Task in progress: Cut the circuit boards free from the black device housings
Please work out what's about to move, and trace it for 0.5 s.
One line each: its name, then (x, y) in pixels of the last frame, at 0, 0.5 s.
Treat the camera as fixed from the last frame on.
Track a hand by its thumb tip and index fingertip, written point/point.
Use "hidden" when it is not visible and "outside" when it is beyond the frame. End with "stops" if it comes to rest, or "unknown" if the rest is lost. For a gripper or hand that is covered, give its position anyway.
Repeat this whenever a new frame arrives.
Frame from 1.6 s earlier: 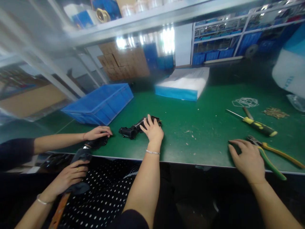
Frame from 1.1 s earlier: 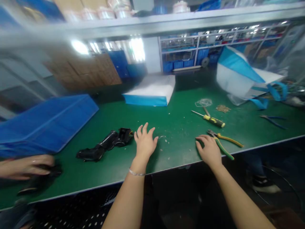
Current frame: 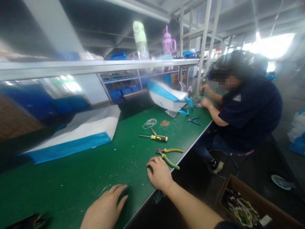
left hand: (124, 196)/(127, 187) (124, 205)/(128, 195)

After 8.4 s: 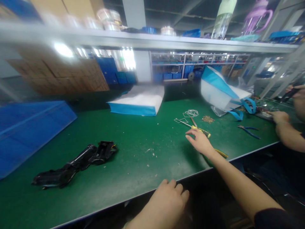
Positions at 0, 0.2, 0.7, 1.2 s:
white loop band: (180, 121) (180, 121) (180, 119) (187, 117)
left hand: (188, 210)/(187, 196) (191, 213)/(192, 208) (181, 204)/(183, 198) (183, 207)/(187, 199)
right hand: (187, 136)/(186, 134) (184, 122)/(184, 121) (182, 119)/(185, 120) (185, 114)/(187, 115)

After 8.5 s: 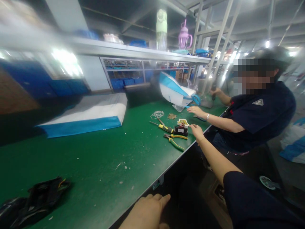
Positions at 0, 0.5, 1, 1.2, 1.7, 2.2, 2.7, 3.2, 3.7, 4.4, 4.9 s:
circuit board in white frame: (183, 123) (182, 122) (181, 120) (182, 116) (169, 98) (130, 133) (145, 125) (151, 142) (152, 153) (148, 157) (148, 157)
black housing with blue battery: (181, 131) (181, 131) (181, 131) (181, 131) (168, 120) (143, 163) (141, 163) (124, 164) (123, 166) (125, 168) (124, 172)
green and yellow cutting pliers: (174, 140) (174, 140) (174, 140) (174, 140) (174, 140) (174, 140) (174, 140) (174, 140) (174, 140) (171, 146) (145, 185)
left hand: (171, 217)/(169, 202) (171, 215)/(169, 199) (172, 210)/(170, 197) (171, 208)/(169, 196) (162, 172)/(165, 161) (141, 164)/(134, 149) (136, 168)/(137, 162) (121, 171)/(126, 165) (129, 174)/(127, 168) (127, 183)/(128, 166) (130, 186)/(127, 170)

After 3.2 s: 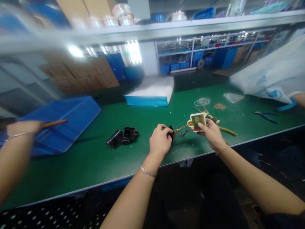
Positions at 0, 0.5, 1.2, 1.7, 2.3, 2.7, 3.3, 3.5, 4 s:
circuit board in white frame: (198, 121) (193, 132) (187, 134) stops
black housing with blue battery: (169, 132) (168, 134) (168, 136) (167, 139) stops
green and yellow cutting pliers: (226, 130) (226, 130) (213, 133) (187, 151) stops
left hand: (168, 135)/(172, 133) (172, 141)/(171, 136) (170, 145)/(172, 135) (171, 149)/(171, 137) stops
right hand: (198, 123)/(199, 120) (193, 134)/(198, 126) (212, 136)/(215, 131) (185, 150)/(180, 151) (183, 150)/(179, 153) (183, 149)/(178, 152) stops

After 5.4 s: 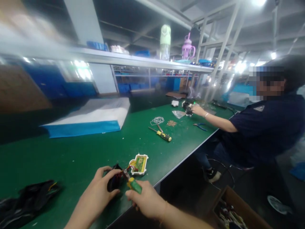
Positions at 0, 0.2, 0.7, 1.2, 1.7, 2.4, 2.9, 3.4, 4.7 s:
circuit board in white frame: (139, 164) (139, 164) (139, 164) (139, 164) (139, 164) (139, 164) (139, 164) (139, 164) (157, 167)
black housing with blue battery: (115, 179) (114, 179) (116, 181) (116, 185) (114, 190) (112, 192) (112, 186) (112, 183) (99, 188)
green and yellow cutting pliers: (132, 184) (133, 184) (133, 186) (131, 186) (129, 188) (127, 190) (138, 180) (168, 152) (168, 152)
left hand: (116, 187)/(120, 173) (115, 187)/(121, 173) (119, 175)/(120, 173) (118, 176)/(120, 175) (116, 178)/(119, 176) (113, 183)/(118, 179) (111, 184)/(115, 181) (119, 201)/(115, 179) (97, 199)/(104, 176)
right hand: (126, 195)/(128, 196) (126, 196)/(127, 195) (128, 196)/(124, 191) (127, 197)/(123, 189) (125, 197)/(125, 198) (121, 197)/(127, 197) (133, 182)/(136, 179) (143, 172)/(144, 154) (154, 176)/(154, 159)

